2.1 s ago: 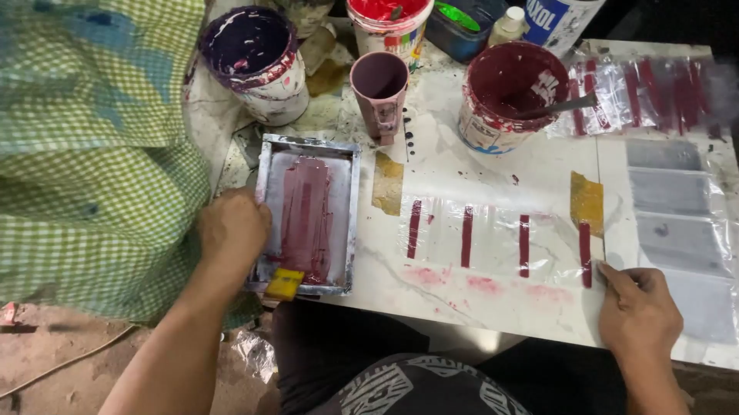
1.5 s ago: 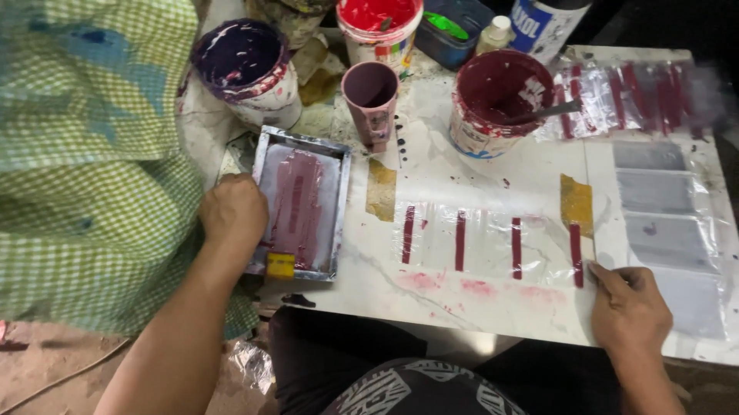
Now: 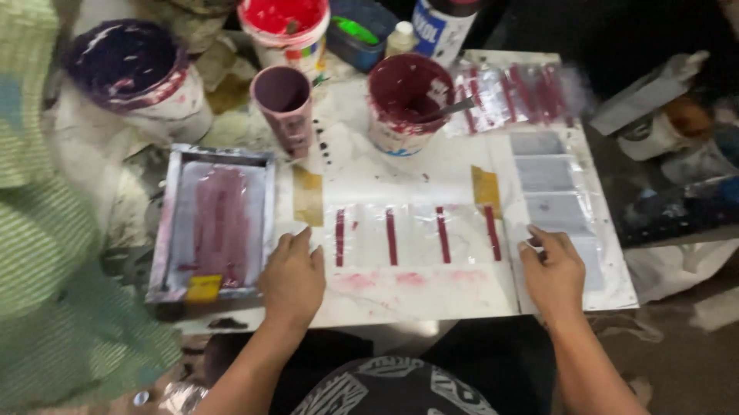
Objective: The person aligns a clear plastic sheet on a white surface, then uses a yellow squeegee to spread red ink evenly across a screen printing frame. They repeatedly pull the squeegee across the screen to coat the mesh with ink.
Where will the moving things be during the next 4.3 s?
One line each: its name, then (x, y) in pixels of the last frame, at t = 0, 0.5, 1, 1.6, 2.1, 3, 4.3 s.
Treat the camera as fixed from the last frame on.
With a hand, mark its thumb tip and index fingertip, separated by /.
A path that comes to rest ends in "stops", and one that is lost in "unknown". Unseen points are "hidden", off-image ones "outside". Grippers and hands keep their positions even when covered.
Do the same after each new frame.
clear plastic sheet with red stripes: (417, 235) (417, 235) (424, 236) (441, 216) (481, 199) (585, 126) (516, 96)
left hand: (318, 252)/(308, 235) (315, 216)/(313, 205) (318, 218)/(315, 207) (326, 206)/(329, 192) (390, 187)/(404, 157) (439, 146)/(496, 156) (415, 219)/(418, 203)
right hand: (525, 248)/(532, 230) (505, 223)/(508, 212) (517, 216)/(519, 215) (554, 187)/(550, 176) (596, 149)/(590, 155) (702, 30)/(700, 37) (554, 198)/(550, 179)

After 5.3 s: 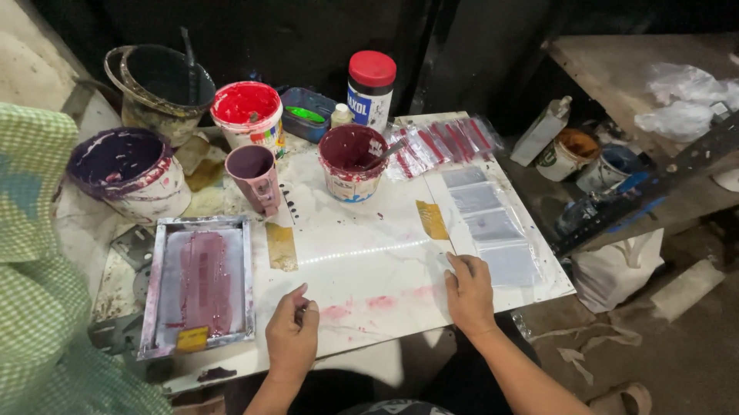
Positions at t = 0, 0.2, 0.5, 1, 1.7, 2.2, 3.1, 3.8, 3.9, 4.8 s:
blank clear plastic sheet: (487, 225) (487, 225) (487, 225) (487, 225) (487, 225) (492, 224) (482, 219) (490, 290) (456, 265) (377, 273)
left hand: (312, 307)/(305, 287) (313, 307)/(306, 289) (312, 307)/(303, 289) (313, 308)/(303, 289) (312, 309)/(300, 290) (307, 312)/(298, 295) (313, 312)/(308, 294) (399, 245)/(449, 245) (381, 245)/(407, 243) (299, 302)/(278, 282)
right hand: (450, 273)/(450, 254) (449, 274)/(450, 255) (448, 273)/(446, 254) (456, 273)/(457, 251) (532, 264)/(542, 262) (556, 268)/(559, 271) (546, 265)/(546, 252) (561, 290)/(556, 289) (539, 308)/(535, 286) (447, 249)/(447, 228)

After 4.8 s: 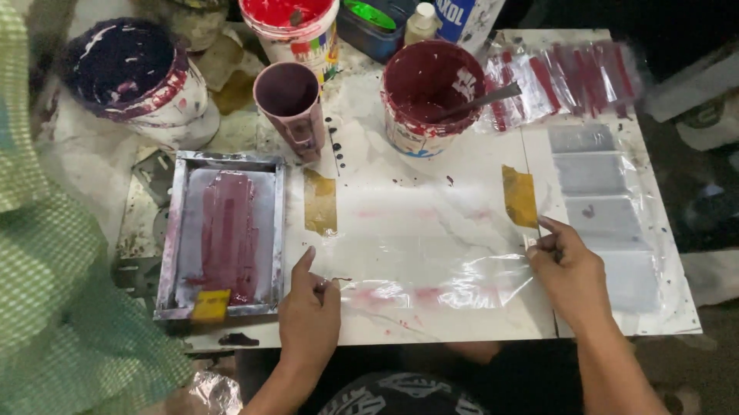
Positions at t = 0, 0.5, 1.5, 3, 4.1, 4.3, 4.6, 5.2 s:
blank clear plastic sheet: (433, 271) (439, 255) (428, 257) stops
left hand: (330, 285)/(309, 250) (337, 277)/(318, 247) (378, 319)/(349, 284) (375, 319)/(342, 283) (373, 300)/(336, 263) (378, 300)/(338, 260) (367, 291)/(327, 256) (323, 291)/(332, 290)
right hand: (535, 251)/(540, 218) (546, 236)/(563, 207) (506, 288)/(514, 274) (504, 285)/(520, 269) (503, 284)/(523, 264) (503, 285)/(522, 265) (502, 284)/(522, 265) (515, 285)/(529, 261)

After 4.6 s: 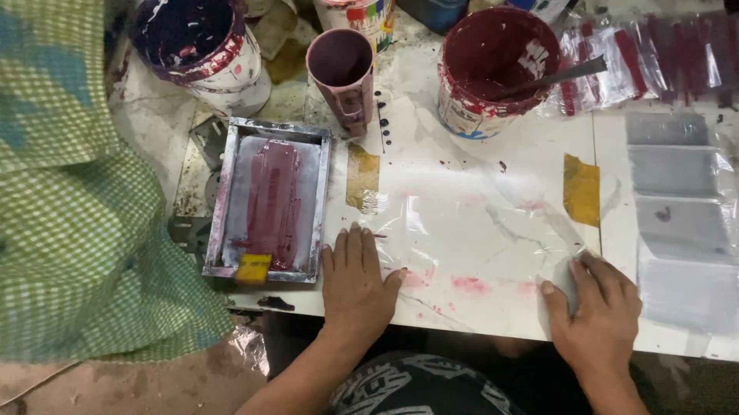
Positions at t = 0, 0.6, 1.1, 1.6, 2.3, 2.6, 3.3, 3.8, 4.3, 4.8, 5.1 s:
left hand: (402, 271)/(365, 232) (358, 266)/(368, 265) (362, 269)/(369, 265) (382, 271)/(368, 245) (377, 272)/(375, 248) (381, 262)/(377, 254) (265, 289)/(221, 289) unknown

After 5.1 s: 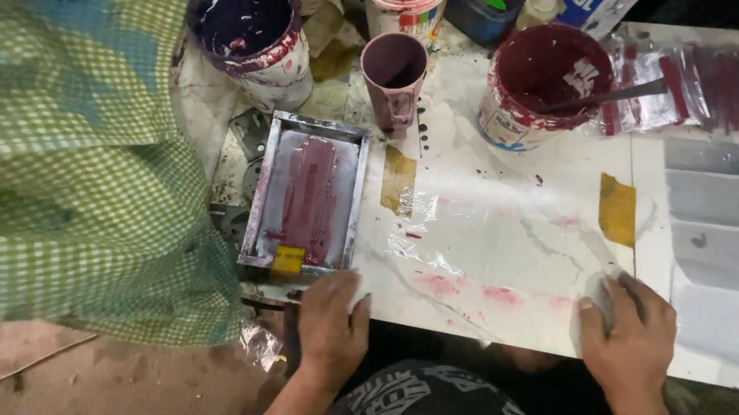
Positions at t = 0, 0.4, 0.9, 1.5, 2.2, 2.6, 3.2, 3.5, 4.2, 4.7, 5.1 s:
left hand: (361, 297)/(345, 282) (410, 271)/(401, 250) (413, 277)/(402, 250) (385, 248)/(406, 215) (395, 249)/(406, 219) (395, 249)/(406, 220) (393, 251)/(405, 222) (391, 253)/(403, 220) (392, 262)/(398, 233) (388, 276)/(396, 254) (401, 265)/(412, 238)
right hand: (592, 301)/(610, 281) (595, 301)/(612, 282) (605, 301)/(622, 286) (605, 285)/(611, 258) (611, 283)/(617, 256) (602, 285)/(614, 258) (604, 285)/(615, 258) (610, 287)/(621, 259) (621, 299)/(634, 276) (614, 303)/(614, 296) (596, 286)/(608, 258)

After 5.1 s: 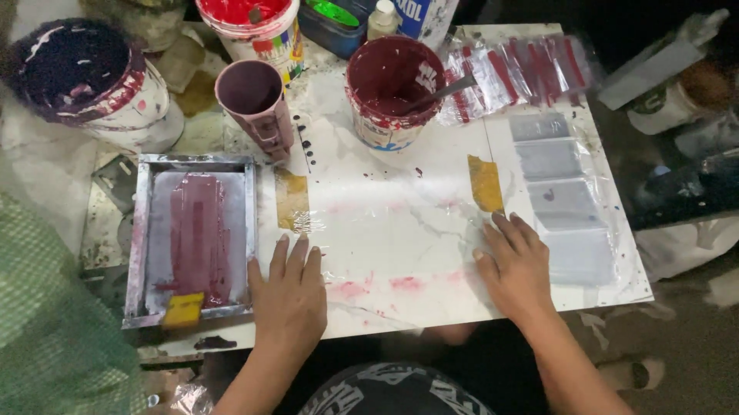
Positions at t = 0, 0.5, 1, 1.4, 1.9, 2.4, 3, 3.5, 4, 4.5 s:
left hand: (308, 280)/(313, 251) (310, 278)/(311, 248) (297, 287)/(303, 258) (300, 294)/(309, 262) (300, 305)/(312, 275) (298, 302)/(308, 275) (336, 270)/(317, 228) (329, 272)/(306, 233) (315, 278)/(293, 243) (308, 271)/(282, 243)
right hand: (482, 254)/(487, 228) (481, 257)/(487, 230) (484, 264)/(491, 236) (487, 267)/(493, 240) (495, 264)/(502, 241) (494, 262)/(499, 244) (492, 264)/(498, 245) (489, 265)/(494, 249) (473, 274)/(484, 252) (473, 277)/(483, 254)

